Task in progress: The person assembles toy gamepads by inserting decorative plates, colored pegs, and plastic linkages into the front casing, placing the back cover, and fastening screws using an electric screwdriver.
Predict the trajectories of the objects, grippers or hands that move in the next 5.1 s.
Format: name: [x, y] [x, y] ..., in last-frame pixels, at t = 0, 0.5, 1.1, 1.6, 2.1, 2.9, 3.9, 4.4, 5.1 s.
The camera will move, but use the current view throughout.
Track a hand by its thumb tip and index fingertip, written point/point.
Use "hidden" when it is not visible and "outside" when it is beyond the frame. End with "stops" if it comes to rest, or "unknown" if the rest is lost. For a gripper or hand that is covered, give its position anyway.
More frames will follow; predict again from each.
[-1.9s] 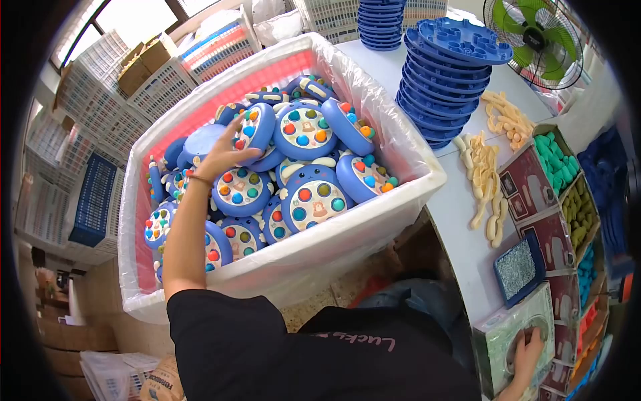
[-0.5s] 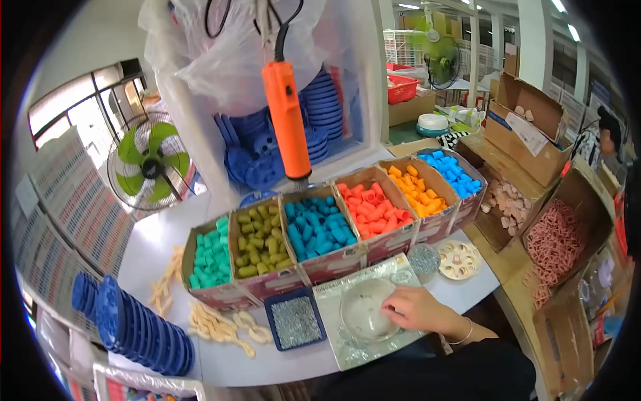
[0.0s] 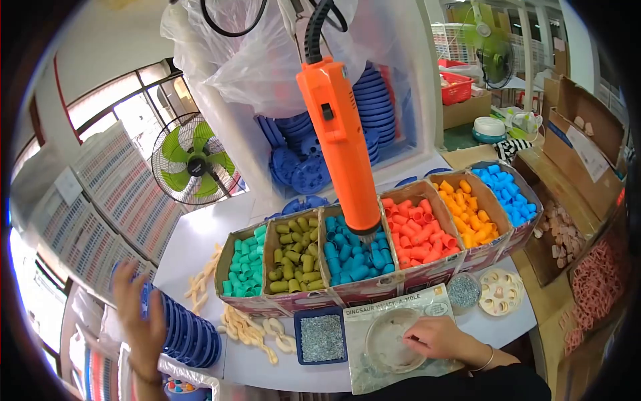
blue front casing with face: [303, 206] [309, 204] [289, 159] [384, 318] [415, 337] [411, 329] [404, 322] [387, 319] [377, 316]
cream decorative plate with holes: [499, 291] [499, 291] [499, 291] [499, 291] [499, 291] [502, 285] [403, 326] [397, 325] [389, 327]
left hand: [152, 293]/[144, 278] [290, 210]/[288, 199] [273, 174]/[267, 164] [372, 357]/[382, 362] [363, 341]/[374, 323] [376, 348]/[378, 328] [378, 364]/[379, 330] [375, 376]/[365, 332] [368, 358]/[356, 329]
right hand: [406, 343]/[409, 339] [407, 341]/[409, 337] [408, 340]/[409, 336] [420, 334]/[418, 297] [473, 312]/[465, 292] [499, 298]/[499, 289] [395, 364]/[386, 353] [391, 362]/[389, 353] [382, 369]/[377, 357]

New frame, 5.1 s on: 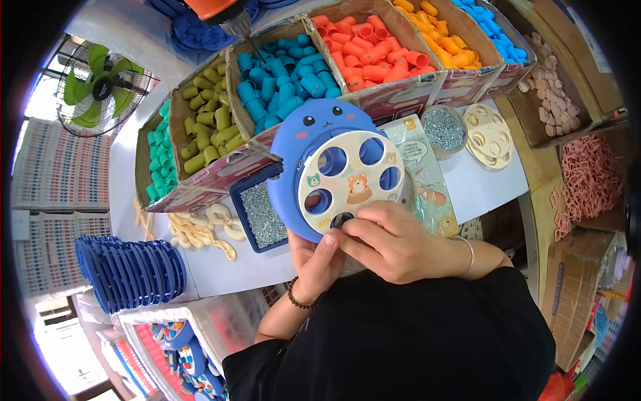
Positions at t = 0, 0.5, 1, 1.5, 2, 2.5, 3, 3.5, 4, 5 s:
blue front casing with face: [329, 168] [333, 172] [344, 171] [366, 195] [372, 222] [372, 236] [372, 210] [342, 176] [386, 165] [363, 207]
cream decorative plate with holes: [352, 182] [339, 190] [351, 191] [372, 211] [382, 248] [383, 255] [382, 236] [351, 187] [380, 182] hidden
left hand: [331, 236]/[305, 192] [304, 223]/[300, 189] [341, 240]/[317, 193] [335, 226]/[307, 185] [350, 267]/[313, 206] [354, 282]/[307, 217] [358, 249]/[309, 200] [332, 246]/[278, 186] [282, 235]/[252, 201] [263, 214]/[224, 181]
right hand: [355, 251]/[343, 233] [384, 220]/[399, 147] [394, 209]/[399, 151] [411, 210]/[407, 167] [409, 245]/[402, 175] [403, 258]/[402, 193] [380, 236]/[397, 157] [395, 233]/[394, 157] [417, 218]/[419, 184] [384, 246]/[385, 231]

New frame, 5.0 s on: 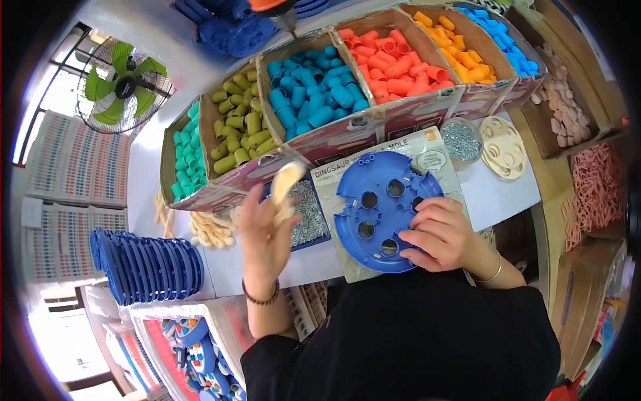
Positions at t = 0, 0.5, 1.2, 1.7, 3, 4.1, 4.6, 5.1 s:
cream ear-shaped piece: [284, 187] [372, 145] [392, 143] [380, 145] stops
cream paw-shaped piece: hidden hidden hidden hidden [384, 222] [384, 213] [338, 207] [319, 201]
left hand: [291, 215]/[257, 181] [349, 166]/[360, 154] [361, 177]/[384, 149] [374, 220]/[378, 194] [399, 239]/[389, 200] [397, 229]/[392, 194] [353, 222]/[338, 178] [315, 209]/[326, 185]
right hand: [405, 250]/[406, 235] [401, 245]/[405, 239] [416, 243]/[417, 235] [532, 100]/[536, 85] [432, 196]/[440, 163] [437, 186]/[433, 172] [442, 197]/[446, 172] [406, 224]/[403, 207]

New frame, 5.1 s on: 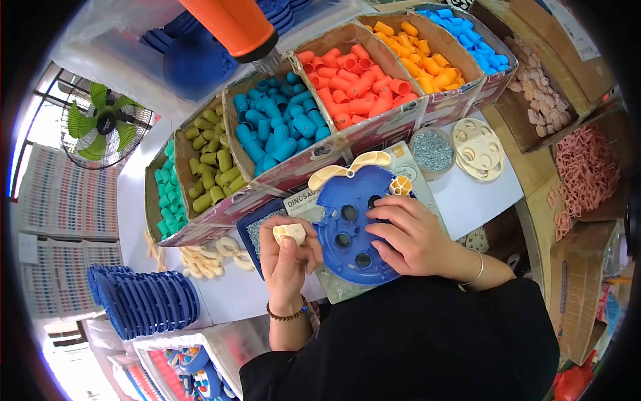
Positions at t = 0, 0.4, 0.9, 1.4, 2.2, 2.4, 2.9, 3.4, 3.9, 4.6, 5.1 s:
cream paw-shaped piece: [289, 234] [294, 222] [306, 214] [317, 213] [312, 212] stops
mint green peg: hidden hidden hidden hidden hidden hidden [155, 183] [171, 195] [193, 211] [245, 251] hidden
olive green peg: hidden hidden hidden hidden hidden hidden hidden [221, 155] [192, 186] [251, 216] [323, 212]
teal peg: hidden hidden hidden hidden hidden hidden hidden hidden hidden [285, 87] [368, 187]
left hand: [286, 243]/[296, 217] [297, 231]/[291, 212] [312, 219]/[298, 203] [320, 223]/[316, 212] [194, 218]/[191, 211] [174, 200]/[172, 198] [160, 179]/[152, 184] [221, 164]/[213, 162] [193, 189]/[188, 188] [244, 235]/[237, 231] [320, 230]/[316, 222]
right hand: [379, 244]/[373, 230] [377, 242]/[372, 229] [378, 240]/[373, 229] [373, 271]/[362, 243] [372, 269]/[360, 248] unknown

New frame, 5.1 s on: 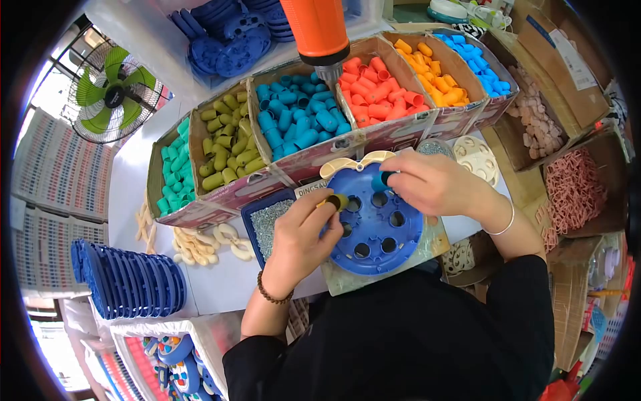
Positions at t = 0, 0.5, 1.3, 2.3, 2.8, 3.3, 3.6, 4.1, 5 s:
olive green peg: [337, 202] [352, 204] stops
teal peg: [382, 181] [379, 198] stops
orange peg: hidden hidden hidden hidden hidden hidden hidden [433, 47] [423, 93]
left hand: [334, 216]/[333, 207] [328, 211]/[326, 204] [358, 209]/[354, 192] [362, 236]/[342, 212] [349, 237]/[342, 222] [343, 235]/[338, 229] [342, 235]/[337, 230] [341, 234]/[337, 229] [356, 248]/[347, 227]
right hand: [400, 189]/[399, 181] [412, 201]/[410, 191] [382, 208]/[391, 193] [396, 234]/[402, 206] [400, 228]/[403, 203] [479, 54]/[481, 50] [473, 57]/[477, 48] [442, 51]/[439, 44] [439, 94]/[436, 93]

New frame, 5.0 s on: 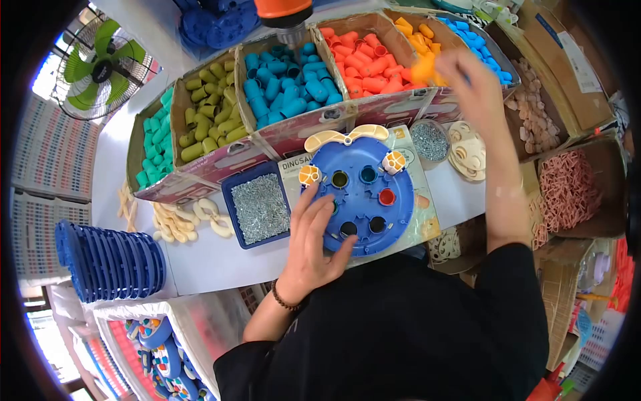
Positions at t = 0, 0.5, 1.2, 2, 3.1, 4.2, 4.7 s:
orange peg: [424, 68] [347, 231] [347, 231] [347, 231] hidden hidden hidden
pink plastic linkages: hidden hidden hidden hidden [543, 224] [536, 207] [537, 202]
left hand: [342, 228]/[332, 203] [348, 241]/[349, 221] [350, 238]/[347, 222] [359, 243]/[347, 219] [360, 238]/[343, 224] stops
right hand: [441, 70]/[438, 69] [357, 259]/[364, 222] [386, 236]/[375, 216] [379, 239]/[373, 208] [536, 230]/[540, 228] [534, 210]/[538, 209] [533, 202]/[537, 206]

